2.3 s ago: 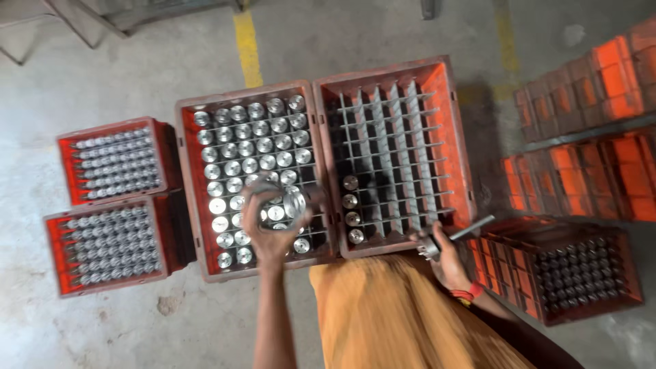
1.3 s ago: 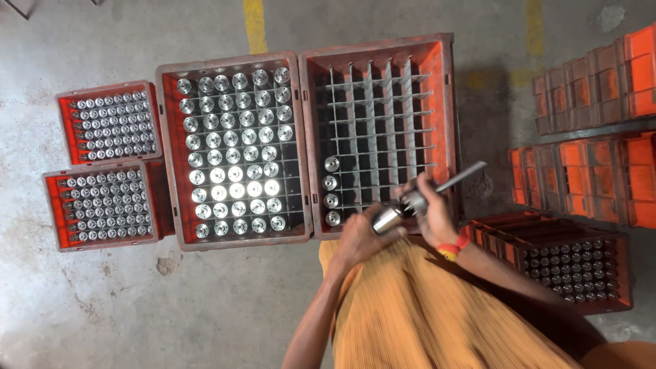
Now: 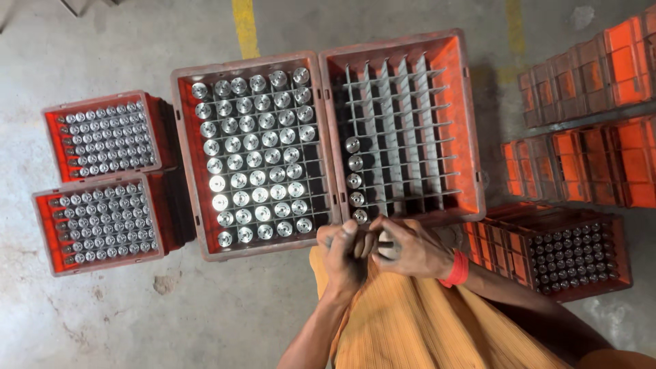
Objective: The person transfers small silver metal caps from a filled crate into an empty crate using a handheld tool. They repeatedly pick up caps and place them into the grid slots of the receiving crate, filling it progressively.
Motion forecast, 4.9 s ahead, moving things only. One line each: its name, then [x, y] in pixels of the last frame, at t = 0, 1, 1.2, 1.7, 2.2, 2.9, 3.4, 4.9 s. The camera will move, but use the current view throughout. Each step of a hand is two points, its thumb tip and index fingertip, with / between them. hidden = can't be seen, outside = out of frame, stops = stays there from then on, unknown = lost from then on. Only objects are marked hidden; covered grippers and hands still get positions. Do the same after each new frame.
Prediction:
metal pin tool with long handle: [367, 240] [482, 213] [498, 213] [481, 199] [482, 192] [522, 187] [491, 200] [542, 167]
silver metal cap: [308, 133] [308, 133] [315, 132] [403, 204] [449, 215] [365, 129] stops
silver metal cap: [304, 114] [304, 114] [304, 114] [304, 114] [304, 114] [304, 114] [313, 113] [396, 176]
left hand: [345, 224]/[344, 254] [326, 143]/[308, 126] [330, 142]/[308, 131] [424, 201]/[414, 197] [474, 220]/[449, 211] [371, 136]/[372, 122] [329, 122]/[310, 102] [421, 177]/[400, 154]
right hand: [372, 259]/[371, 231] [474, 207]/[456, 209] [479, 215]/[467, 210] [472, 178]/[459, 189] [468, 182]/[454, 203] [522, 167]/[505, 179] [509, 178]/[492, 186] [547, 147]/[531, 153]

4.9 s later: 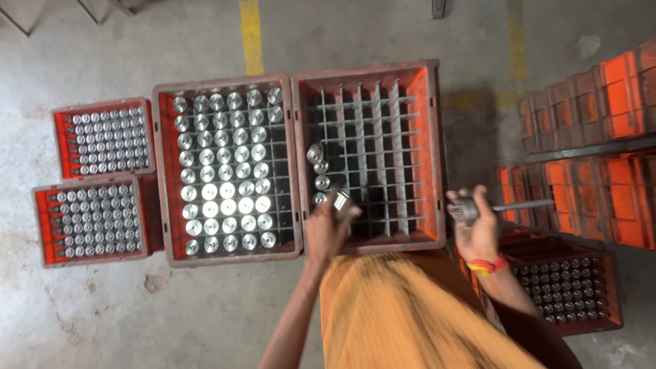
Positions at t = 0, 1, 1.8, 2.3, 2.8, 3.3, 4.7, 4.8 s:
metal pin tool with long handle: [478, 209] [451, 249] [376, 233] [397, 222] [474, 215] [456, 234] [384, 223] [388, 228]
silver metal cap: [341, 203] [317, 131] stops
silver metal cap: [276, 114] [276, 114] [338, 246] [376, 243] [315, 116] stops
silver metal cap: [275, 95] [275, 95] [275, 95] [275, 95] [275, 95] [275, 95] [362, 240] [366, 241]
left hand: [355, 209]/[337, 185] [277, 128]/[260, 104] [339, 245]/[329, 241] [385, 255]/[371, 226] [324, 123]/[304, 96] [279, 116]/[274, 107] [367, 246]/[359, 227] [376, 251]/[366, 228]
right hand: [483, 189]/[469, 194] [452, 231]/[438, 237] [368, 215]/[356, 232] [386, 206]/[377, 222] [478, 196]/[467, 202] [459, 216]/[447, 220] [373, 205]/[364, 222] [376, 210]/[366, 226]

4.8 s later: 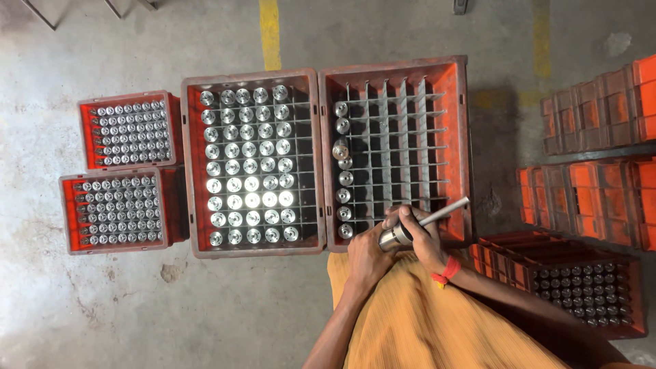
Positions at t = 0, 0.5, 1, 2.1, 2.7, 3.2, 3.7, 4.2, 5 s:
metal pin tool with long handle: [415, 227] [485, 208] [500, 230] [441, 244] [402, 241] [429, 243] [442, 235] [476, 221] [422, 244]
silver metal cap: [390, 239] [397, 212] [334, 99] [339, 94] stops
silver metal cap: [290, 234] [290, 234] [290, 234] [290, 234] [291, 234] [283, 242] [408, 248] [376, 236] [366, 235]
left hand: [402, 249]/[391, 226] [413, 219]/[395, 204] [343, 120]/[343, 85] [333, 219]/[337, 203] [286, 235]/[290, 234] [302, 256]/[302, 222] [426, 256]/[409, 240] [389, 250]/[374, 224] [296, 230]/[282, 215]
right hand: [404, 208]/[392, 224] [492, 189]/[474, 195] [508, 213]/[493, 215] [442, 224]/[430, 230] [397, 221]/[389, 231] [424, 224]/[413, 235] [434, 211]/[419, 229] [475, 199]/[462, 208] [420, 224]/[409, 231]

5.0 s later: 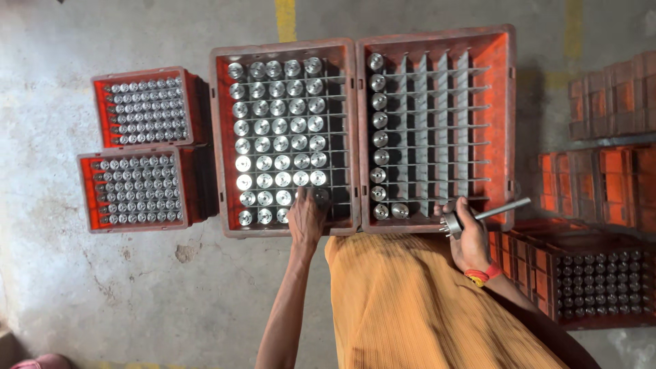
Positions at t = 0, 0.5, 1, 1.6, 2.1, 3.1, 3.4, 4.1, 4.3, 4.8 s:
metal pin tool with long handle: [464, 220] [459, 222] [505, 237] [547, 207] [500, 219] [522, 215] [500, 225] [504, 218] [496, 220] [478, 217]
silver metal cap: [321, 196] [324, 194] [459, 247] [425, 210] stops
silver metal cap: [318, 178] [318, 178] [318, 178] [318, 178] [321, 179] [448, 233] [458, 236] [404, 195] stops
silver metal cap: [319, 159] [319, 159] [319, 159] [319, 159] [319, 159] [319, 159] [319, 159] [319, 159] [321, 161] [326, 180]
left hand: [330, 205]/[315, 190] [356, 187]/[346, 195] [482, 253]/[469, 239] [440, 223]/[438, 208] [329, 185]/[311, 172] [475, 239]/[462, 224] [481, 248]/[468, 226] [361, 200]/[363, 189] [328, 169]/[312, 153] [353, 179]/[339, 185]
right hand: [463, 200]/[451, 208] [451, 201]/[439, 216] [490, 218]/[472, 237] [549, 183]/[531, 195] [499, 196]/[484, 206] [526, 190]/[485, 183] [492, 209]/[456, 210] [510, 197]/[483, 195] [501, 199]/[474, 201] [480, 196]/[451, 202]

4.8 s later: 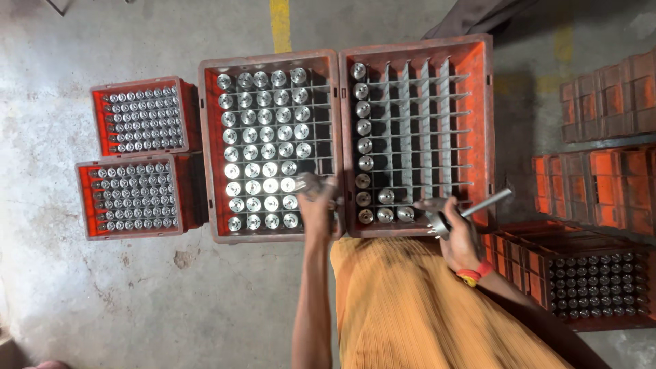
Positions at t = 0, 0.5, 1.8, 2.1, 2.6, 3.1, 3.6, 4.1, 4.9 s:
metal pin tool with long handle: [452, 219] [451, 223] [464, 226] [448, 220] [447, 222] [493, 205] [471, 221] [451, 224] [450, 213]
silver metal cap: [309, 184] [419, 236] [406, 198] stops
silver metal cap: [303, 151] [303, 151] [300, 156] [339, 185] [420, 235] [384, 184] stops
silver metal cap: [301, 131] [301, 131] [301, 131] [301, 131] [301, 131] [301, 131] [302, 132] [311, 183] [421, 232]
left hand: [332, 183]/[320, 189] [435, 247]/[426, 228] [311, 167]/[294, 155] [367, 186]/[359, 188] [438, 249]/[427, 225] [374, 203]/[389, 180] [310, 143]/[294, 126] [334, 180]/[326, 179] [437, 247]/[427, 221]
right hand: [453, 199]/[428, 205] [445, 204]/[421, 216] [467, 205]/[445, 209] [448, 201]/[426, 207] [438, 204]/[420, 214] [501, 185]/[479, 188] [480, 203]/[458, 205] [455, 203]/[433, 207] [451, 190]/[431, 204]

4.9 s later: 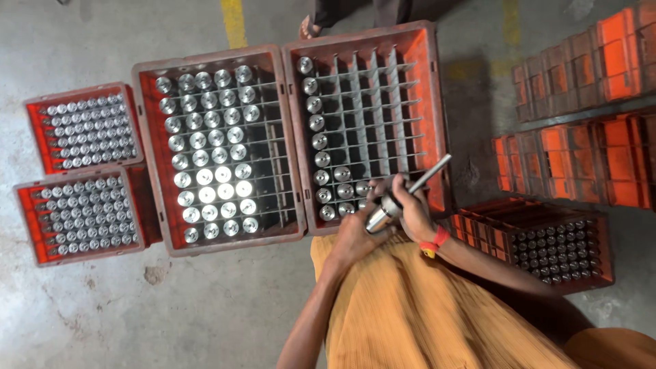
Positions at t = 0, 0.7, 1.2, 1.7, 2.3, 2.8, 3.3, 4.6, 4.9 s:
metal pin tool with long handle: [402, 198] [450, 203] [428, 225] [388, 199] [427, 193] [450, 206] [445, 217] [405, 188] [446, 178]
silver metal cap: [378, 219] [359, 171] stops
silver metal cap: [250, 113] [250, 113] [237, 132] [350, 223] [371, 206] [340, 156] stops
silver metal cap: [247, 94] [247, 94] [247, 94] [247, 94] [247, 94] [247, 94] [246, 95] [377, 211] [337, 140]
left hand: [393, 233]/[382, 208] [265, 153]/[266, 134] [249, 144]/[226, 131] [362, 225]/[351, 217] [387, 221]/[369, 196] [314, 166]/[321, 155] [257, 103]/[235, 86] [391, 226]/[383, 203] [333, 155]/[334, 127]
right hand: [401, 176]/[384, 191] [458, 183]/[440, 188] [431, 206]/[415, 207] [385, 179]/[368, 192] [430, 173]/[408, 183] [457, 186]/[436, 191] [453, 198]/[433, 200] [405, 168]/[387, 180] [452, 159]/[433, 165]

